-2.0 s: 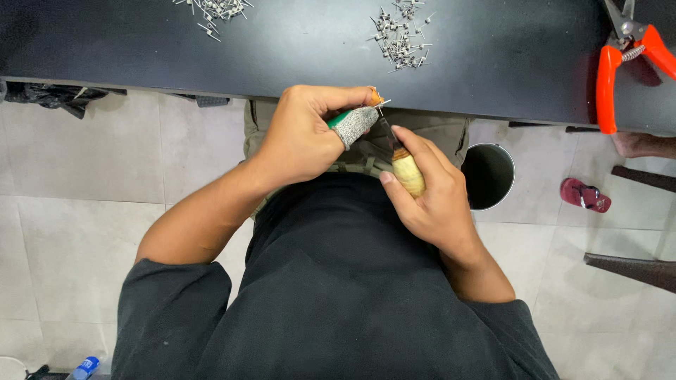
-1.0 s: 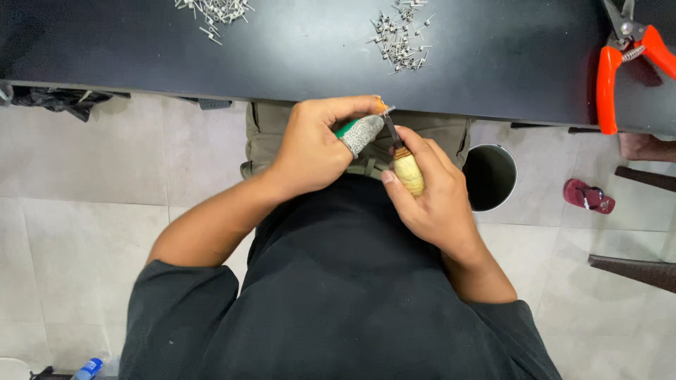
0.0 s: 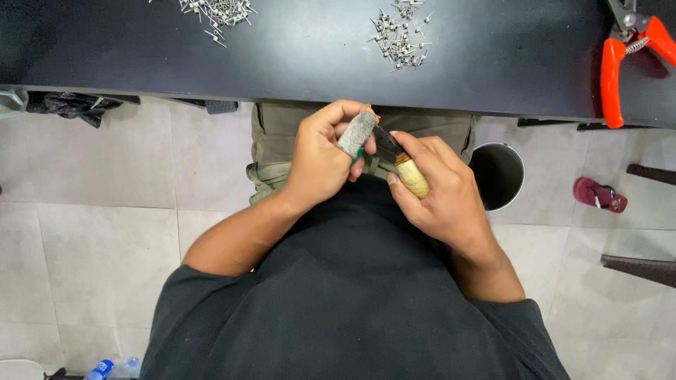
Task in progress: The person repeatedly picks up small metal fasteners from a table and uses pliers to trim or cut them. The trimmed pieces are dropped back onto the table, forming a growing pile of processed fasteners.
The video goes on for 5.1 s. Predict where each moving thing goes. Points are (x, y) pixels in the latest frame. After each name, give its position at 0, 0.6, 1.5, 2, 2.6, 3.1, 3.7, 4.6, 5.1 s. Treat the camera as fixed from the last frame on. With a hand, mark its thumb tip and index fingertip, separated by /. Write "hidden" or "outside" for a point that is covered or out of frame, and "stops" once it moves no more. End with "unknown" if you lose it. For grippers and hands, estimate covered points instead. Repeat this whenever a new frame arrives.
pliers with yellow taped handle: (406, 165) (445, 171) (477, 119) (405, 26) (516, 32) (491, 28) (495, 125) (439, 148) (464, 123)
green-handled holder tool: (358, 153) hidden hidden (198, 33) (237, 71) (298, 116) (328, 124) (370, 135) hidden
small metal fastener: hidden hidden hidden hidden hidden hidden (428, 138) (408, 116) hidden
left hand: (367, 128)/(374, 116) (360, 191)/(366, 181) (322, 146)/(329, 145) (201, 21)/outside (267, 36)/outside (339, 99)/(327, 65) (380, 138)/(415, 134) (396, 125)/(407, 111) (390, 128)/(409, 116)
right hand: (391, 173)/(394, 134) (429, 172)/(419, 162) (454, 111)/(455, 98) (434, 52)/(399, 20) (504, 47)/(506, 27) (475, 32)/(477, 22) (432, 137)/(470, 111) (418, 164)/(436, 109) (444, 142)/(455, 89)

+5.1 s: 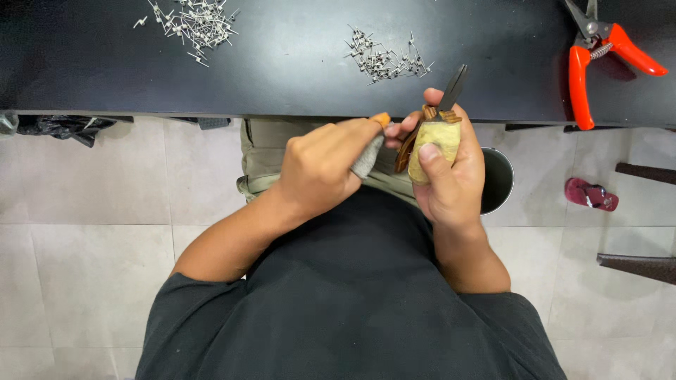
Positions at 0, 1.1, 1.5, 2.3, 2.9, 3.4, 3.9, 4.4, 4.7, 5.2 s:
pliers with yellow taped handle: (437, 129) (391, 160) (389, 160) (389, 167) stops
small metal fastener: hidden (369, 109) (366, 112) (366, 116) (372, 122) (370, 127) (371, 122) (361, 127) hidden hidden
left hand: (366, 136)/(383, 124) (340, 120)/(363, 105) (340, 119)/(363, 109) (355, 125)/(367, 108) (363, 132)/(374, 120) (364, 138)/(376, 125) (351, 134)/(368, 131) (354, 135)/(361, 128) stops
right hand: (419, 148)/(428, 96) (375, 169)/(381, 130) (373, 168)/(378, 129) (372, 177)/(377, 138) (376, 175)/(383, 137) (374, 178)/(379, 139) (379, 178)/(384, 136) (377, 181)/(379, 143) stops

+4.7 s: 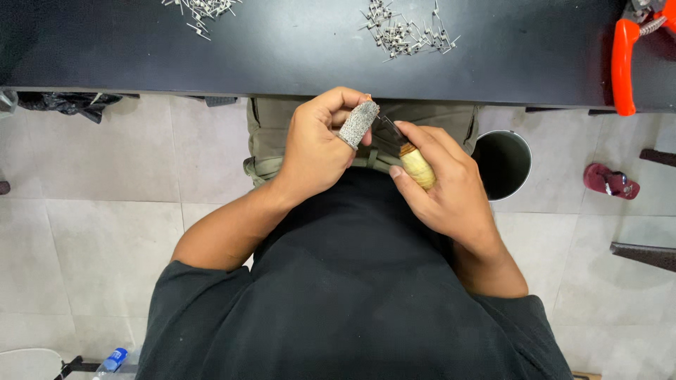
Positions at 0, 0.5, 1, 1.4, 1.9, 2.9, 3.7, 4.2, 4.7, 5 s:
pliers with yellow taped handle: (409, 155) (408, 155) (412, 153) (437, 189) (428, 197) (435, 188) (413, 157) (396, 156) (398, 160) (392, 161)
small metal fastener: hidden hidden hidden (369, 207) (370, 209) (363, 205) (385, 101) (379, 99) (385, 108) (378, 102)
left hand: (370, 114)/(375, 112) (372, 116)/(378, 110) (373, 123)/(377, 110) (358, 204)/(351, 201) (354, 209)/(356, 208) (358, 206)/(364, 188) (343, 128)/(382, 106) (365, 115)/(386, 104) (370, 122)/(385, 107) (348, 114)/(378, 103)
right hand: (394, 167)/(397, 124) (393, 166)/(394, 124) (406, 155)/(406, 118) (422, 179)/(404, 180) (411, 180)/(389, 187) (414, 185)/(405, 177) (387, 174)/(405, 121) (376, 170)/(388, 118) (381, 171)/(394, 124) (375, 177)/(387, 128)

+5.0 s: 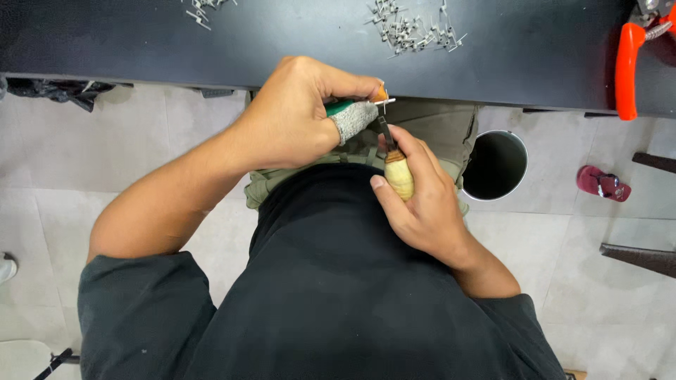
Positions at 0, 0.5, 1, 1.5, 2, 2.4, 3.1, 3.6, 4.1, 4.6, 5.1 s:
pliers with yellow taped handle: (396, 163) (390, 172) (537, 86) outside (534, 85) (479, 130) (410, 150) stops
green-handled holder tool: (339, 108) (336, 110) (306, 82) outside hidden hidden (348, 119) (346, 117) (344, 114) (342, 112) (348, 117)
small metal fastener: (384, 103) (382, 108) (348, 77) hidden hidden hidden hidden hidden hidden hidden hidden
left hand: (354, 115)/(385, 104) (342, 120)/(383, 108) (314, 83)/(341, 67) outside (390, 124)/(409, 115) (395, 136)/(423, 128) (384, 115)/(395, 92) (350, 99)/(384, 84) (369, 104)/(388, 93) (383, 105)/(393, 88) (377, 113)/(391, 94)
right hand: (378, 178)/(392, 129) (375, 185)/(384, 137) (480, 93)/(525, 47) (461, 5)/outside (469, 83)/(522, 56) (424, 133)/(456, 108) (388, 159)/(402, 114) (392, 156)/(404, 113) (391, 157)/(400, 114) stops

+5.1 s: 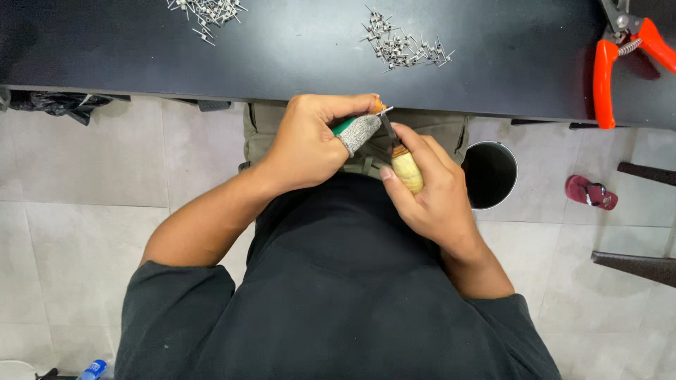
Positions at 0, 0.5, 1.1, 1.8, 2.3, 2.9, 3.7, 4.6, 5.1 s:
pliers with yellow taped handle: (401, 156) (408, 155) (407, 153) (400, 160) (429, 152) (430, 195) (500, 52) (503, 92) (429, 123)
green-handled holder tool: (344, 126) hidden hidden hidden hidden hidden (197, 23) (297, 88) (350, 122)
small metal fastener: (384, 111) (382, 106) (379, 105) hidden hidden (370, 209) hidden hidden hidden
small metal fastener: hidden hidden hidden hidden hidden hidden hidden (424, 113) (395, 106)
left hand: (372, 122)/(384, 104) (353, 118)/(376, 114) (353, 116)/(372, 117) (363, 118)/(369, 112) (353, 152)/(356, 140) (357, 203)/(352, 208) outside (395, 125)/(421, 110) (384, 120)/(398, 100)
right hand: (385, 167)/(392, 124) (389, 167)/(396, 122) (388, 166)/(393, 121) (385, 169)/(388, 127) (421, 156)/(412, 135) (426, 171)/(394, 184) (474, 67)/(487, 45) (448, 111)/(478, 72) (393, 143)/(433, 82)

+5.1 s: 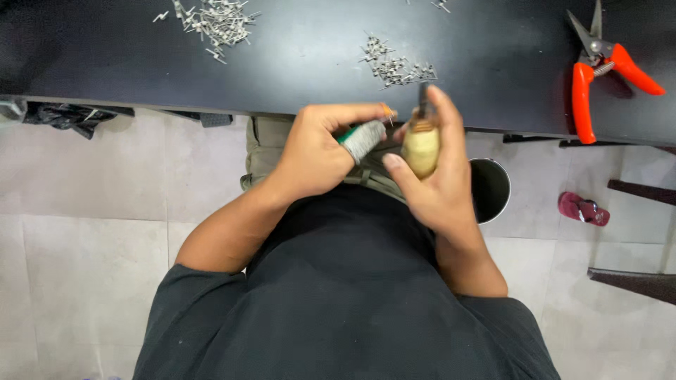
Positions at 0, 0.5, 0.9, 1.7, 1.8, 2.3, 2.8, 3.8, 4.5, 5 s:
pliers with yellow taped handle: (421, 135) (397, 162) (398, 165) (399, 168) (398, 164) (400, 166) (396, 166) (397, 169) (433, 185) (417, 196)
green-handled holder tool: (349, 134) (338, 134) (339, 136) (338, 133) (338, 132) (337, 130) (343, 139) (352, 161) hidden hidden
small metal fastener: (390, 119) (376, 113) (379, 117) (376, 117) (376, 118) (375, 112) (379, 123) (370, 124) (364, 167) (358, 209)
left hand: (380, 132)/(392, 114) (372, 129)/(379, 113) (371, 131)/(379, 115) (351, 125)/(374, 114) (366, 129)/(379, 118) (364, 127)/(376, 108) (366, 133)/(377, 120) (363, 130)/(368, 128) (348, 197)/(345, 192) (351, 206)/(344, 208)
right hand: (388, 153)/(424, 99) (377, 172)/(386, 132) (378, 172)/(388, 134) (382, 176)/(388, 138) (382, 174)/(388, 136) (383, 177)/(389, 138) (381, 177)/(387, 138) (382, 177)/(385, 139) (417, 181)/(404, 174) (404, 178)/(384, 188)

